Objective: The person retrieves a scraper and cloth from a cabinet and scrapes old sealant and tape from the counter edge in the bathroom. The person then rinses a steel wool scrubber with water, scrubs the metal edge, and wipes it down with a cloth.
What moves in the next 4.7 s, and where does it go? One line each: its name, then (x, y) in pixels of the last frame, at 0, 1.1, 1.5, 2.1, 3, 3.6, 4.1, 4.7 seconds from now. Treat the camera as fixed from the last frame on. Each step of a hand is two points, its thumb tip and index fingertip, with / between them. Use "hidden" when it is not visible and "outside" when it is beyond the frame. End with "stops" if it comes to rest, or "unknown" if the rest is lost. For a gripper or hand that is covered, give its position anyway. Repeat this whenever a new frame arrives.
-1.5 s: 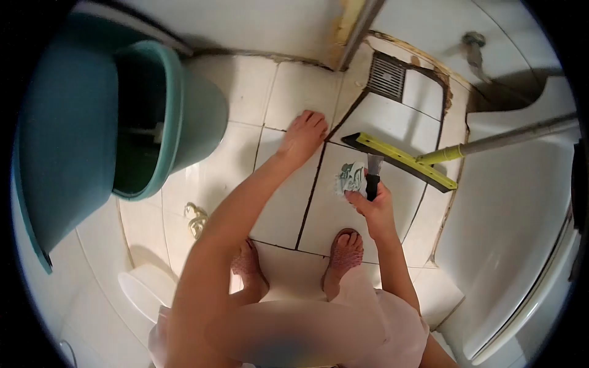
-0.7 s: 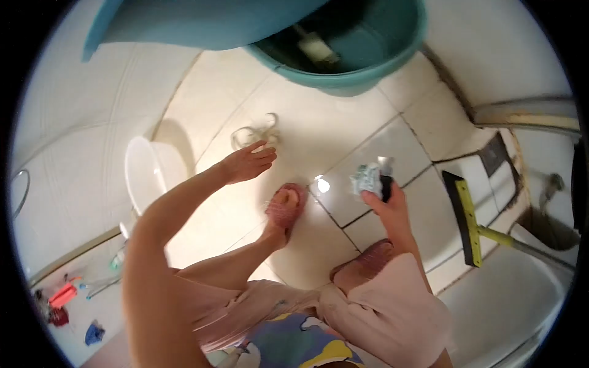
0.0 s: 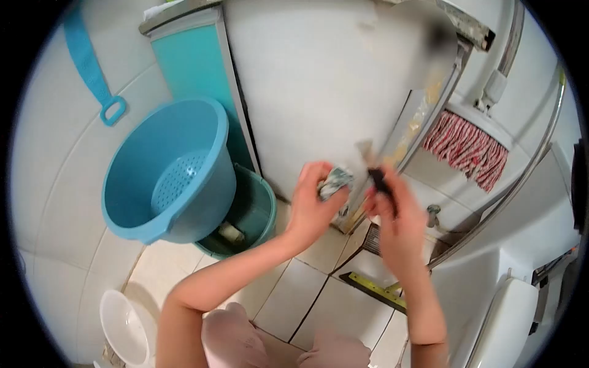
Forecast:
black-handled metal scraper: (377, 178) outside outside outside outside (267, 4) outside (237, 6)
crumpled white and green cloth: (335, 182) outside stops
left hand: (343, 188)/(333, 176) outside outside outside outside stops
right hand: (382, 199)/(381, 167) outside (216, 7)/outside (212, 2)/outside outside outside outside outside

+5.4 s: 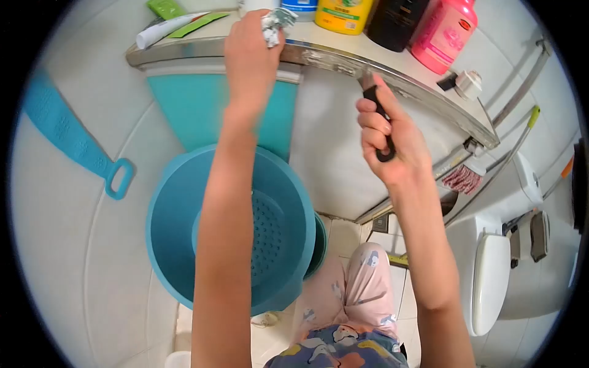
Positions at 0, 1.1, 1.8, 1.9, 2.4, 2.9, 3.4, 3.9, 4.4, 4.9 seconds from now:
black-handled metal scraper: (375, 109) (366, 82) (325, 66) (359, 85) (487, 166) (478, 145) (477, 151) (452, 127) (476, 173) (477, 167)
crumpled white and green cloth: (277, 26) (278, 25) (275, 26) (276, 26) (408, 98) (413, 55) (414, 54) (413, 58) (412, 54) (405, 50)
left hand: (280, 31)/(269, 15) (275, 36)/(266, 16) (276, 32)/(267, 17) (279, 30)/(267, 16) (404, 109)/(412, 85) (419, 64)/(409, 55) (420, 62)/(406, 56) (423, 63)/(404, 55) (419, 61)/(405, 53) (414, 57)/(399, 47)
right hand: (376, 83)/(363, 68) (378, 98)/(361, 67) (335, 87)/(320, 57) (363, 100)/(358, 70) (484, 172)/(490, 153) (480, 157)/(486, 136) (477, 160)/(478, 135) (455, 141)/(455, 115) (480, 166)/(474, 158) (479, 161)/(474, 153)

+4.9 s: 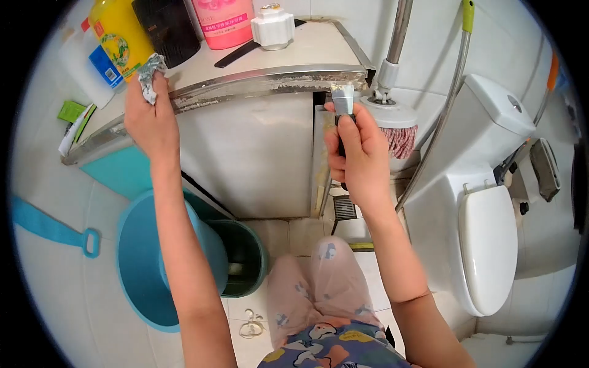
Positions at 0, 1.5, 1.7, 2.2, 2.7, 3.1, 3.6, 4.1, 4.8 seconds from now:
black-handled metal scraper: (343, 129) (387, 120) (389, 123) (337, 119) (337, 115) (303, 119) (308, 125) (251, 119) (153, 145)
crumpled white and green cloth: (151, 75) (148, 80) (149, 80) (154, 79) (156, 77) (157, 78) (157, 78) (84, 129) (102, 133)
left hand: (158, 74)/(152, 74) (157, 78)/(155, 77) (157, 76)/(151, 77) (161, 78)/(153, 80) (163, 78)/(155, 77) (161, 79)/(152, 78) (161, 79)/(153, 78) (88, 125)/(86, 126) (103, 133)/(94, 130)
right hand: (342, 119)/(329, 110) (393, 107)/(370, 87) (391, 110)/(373, 92) (338, 100)/(326, 80) (323, 92)/(311, 76) (293, 96)/(289, 78) (300, 102)/(295, 81) (236, 98)/(238, 78) (136, 136)/(145, 117)

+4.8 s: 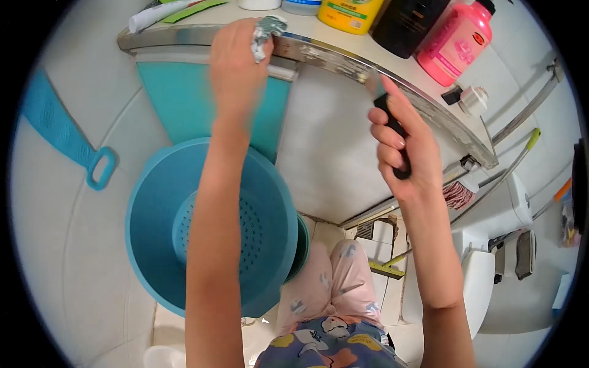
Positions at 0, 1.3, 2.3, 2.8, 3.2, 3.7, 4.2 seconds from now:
black-handled metal scraper: (388, 120) (435, 162) (452, 166) (430, 170) (420, 205) (368, 87) (186, 36)
crumpled white and green cloth: (266, 36) (253, 42) (245, 35) (345, 68) (425, 182) (172, 34) (166, 33)
left hand: (266, 38)/(257, 24) (263, 44)/(236, 25) (262, 20)/(241, 23) (344, 75)/(329, 61) (406, 171)/(408, 160) (168, 36)/(168, 24) (163, 40)/(163, 27)
right hand: (389, 99)/(374, 79) (443, 151)/(429, 128) (460, 149)/(449, 130) (438, 161)/(427, 142) (425, 188)/(408, 168) (379, 109)/(355, 71) (207, 51)/(208, 43)

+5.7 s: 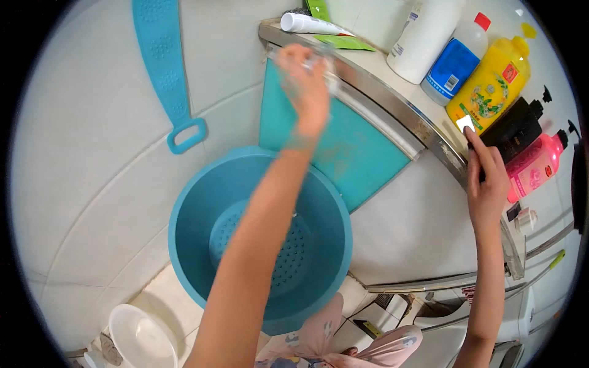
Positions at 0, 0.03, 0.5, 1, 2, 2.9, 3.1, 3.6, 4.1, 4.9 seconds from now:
black-handled metal scraper: (473, 143) (474, 142) (473, 145) (473, 148) (347, 96) (349, 113) (465, 197) (481, 219) (481, 216) (475, 221)
crumpled white and green cloth: (320, 68) (311, 59) (304, 48) (303, 53) (310, 50) (300, 58) (359, 71) (324, 61) (374, 89) (345, 63)
left hand: (323, 59)/(314, 52) (318, 56)/(309, 49) (308, 43)/(299, 39) (306, 51)/(298, 47) (301, 55)/(311, 41) (298, 48)/(302, 36) (368, 71)/(361, 62) (322, 47)/(319, 33) (373, 79)/(363, 59) (351, 74)/(334, 62)
right hand: (472, 155)/(471, 129) (472, 155)/(471, 129) (473, 154)/(472, 129) (473, 158)/(472, 134) (337, 77)/(338, 76) (344, 93)/(352, 83) (474, 184)/(472, 165) (493, 211)/(488, 190) (493, 209)/(487, 187) (485, 213)/(483, 191)

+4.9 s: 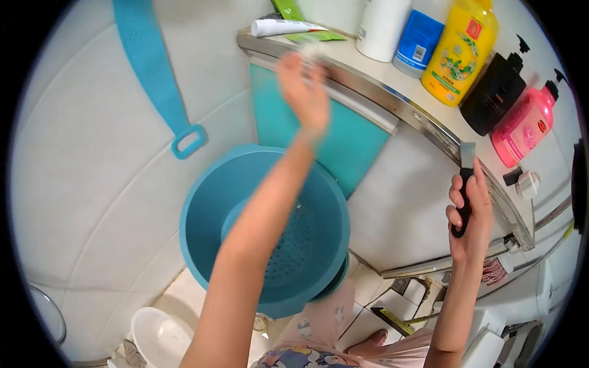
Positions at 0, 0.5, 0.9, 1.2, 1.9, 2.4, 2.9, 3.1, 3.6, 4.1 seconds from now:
black-handled metal scraper: (464, 186) (455, 96) (450, 92) (452, 95) (462, 96) (464, 101) (461, 99) (464, 104) (270, 299) (205, 336)
crumpled white and green cloth: (310, 55) (229, 5) (257, 19) (290, 39) (377, 114) (396, 128) (399, 215) (371, 266) (242, 359) outside
steel wool scrubber: (270, 17) (270, 17) (269, 4) outside (389, 75) (410, 89) (413, 193) (383, 241) (202, 336) (171, 360)
left hand: (317, 64)/(300, 57) (238, 1)/outside (276, 18)/(269, 10) outside (389, 102)/(380, 91) (392, 109)/(386, 96) (412, 212)/(403, 201) (385, 257)/(371, 247) (203, 350)/(196, 339) (167, 365)/(174, 363)
right hand: (472, 176)/(469, 154) (450, 101)/(451, 75) (448, 98)/(448, 76) (450, 99)/(450, 77) (461, 98)/(456, 77) (466, 95)/(460, 76) (462, 94)/(457, 74) (462, 98)/(457, 78) (474, 165)/(475, 126) (195, 344)/(204, 333)

